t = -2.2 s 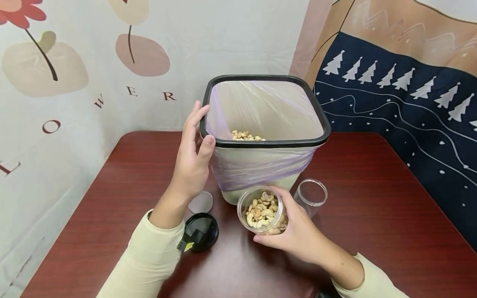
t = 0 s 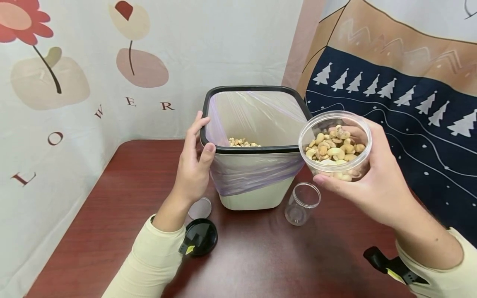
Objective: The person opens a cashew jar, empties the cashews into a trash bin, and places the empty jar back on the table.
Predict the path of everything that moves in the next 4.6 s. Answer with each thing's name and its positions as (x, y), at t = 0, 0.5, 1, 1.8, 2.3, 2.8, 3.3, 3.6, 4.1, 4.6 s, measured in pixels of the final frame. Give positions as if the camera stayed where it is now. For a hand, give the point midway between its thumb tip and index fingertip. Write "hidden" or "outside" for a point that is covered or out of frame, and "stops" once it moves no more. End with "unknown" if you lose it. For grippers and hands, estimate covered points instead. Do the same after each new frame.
large clear plastic jar: (336, 150) (344, 131) (330, 110) (297, 100) (284, 96) (277, 97) (273, 101) stops
batch of cashews: (335, 151) (343, 134) (333, 117) (303, 107) (290, 102) (282, 103) (279, 106) (279, 108) (277, 110) (275, 111)
right hand: (325, 150) (332, 132) (320, 111) (286, 98) (273, 95) (268, 95) (264, 99) (262, 102) stops

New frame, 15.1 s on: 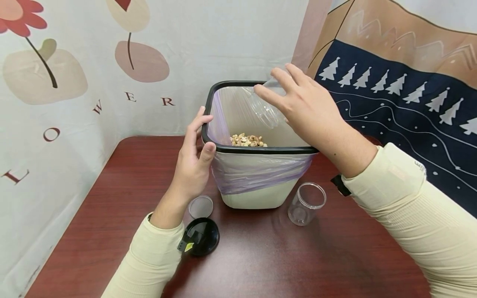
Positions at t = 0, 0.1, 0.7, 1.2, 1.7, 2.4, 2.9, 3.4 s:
large clear plastic jar: (270, 103) (270, 103) (271, 101) (274, 100) (274, 96) (286, 83) (305, 85) hidden
right hand: (265, 98) (265, 97) (264, 99) (265, 100) (266, 96) (278, 79) (295, 83) unknown

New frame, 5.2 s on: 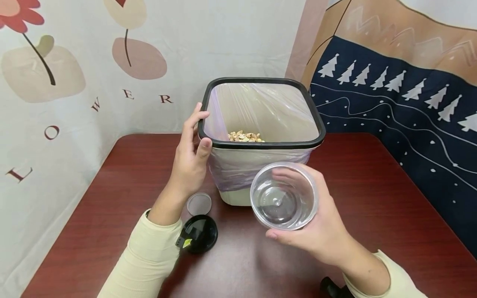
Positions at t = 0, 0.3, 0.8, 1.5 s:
large clear plastic jar: (284, 198) (267, 208) (255, 218) hidden
right hand: (269, 199) (256, 210) (246, 218) unknown

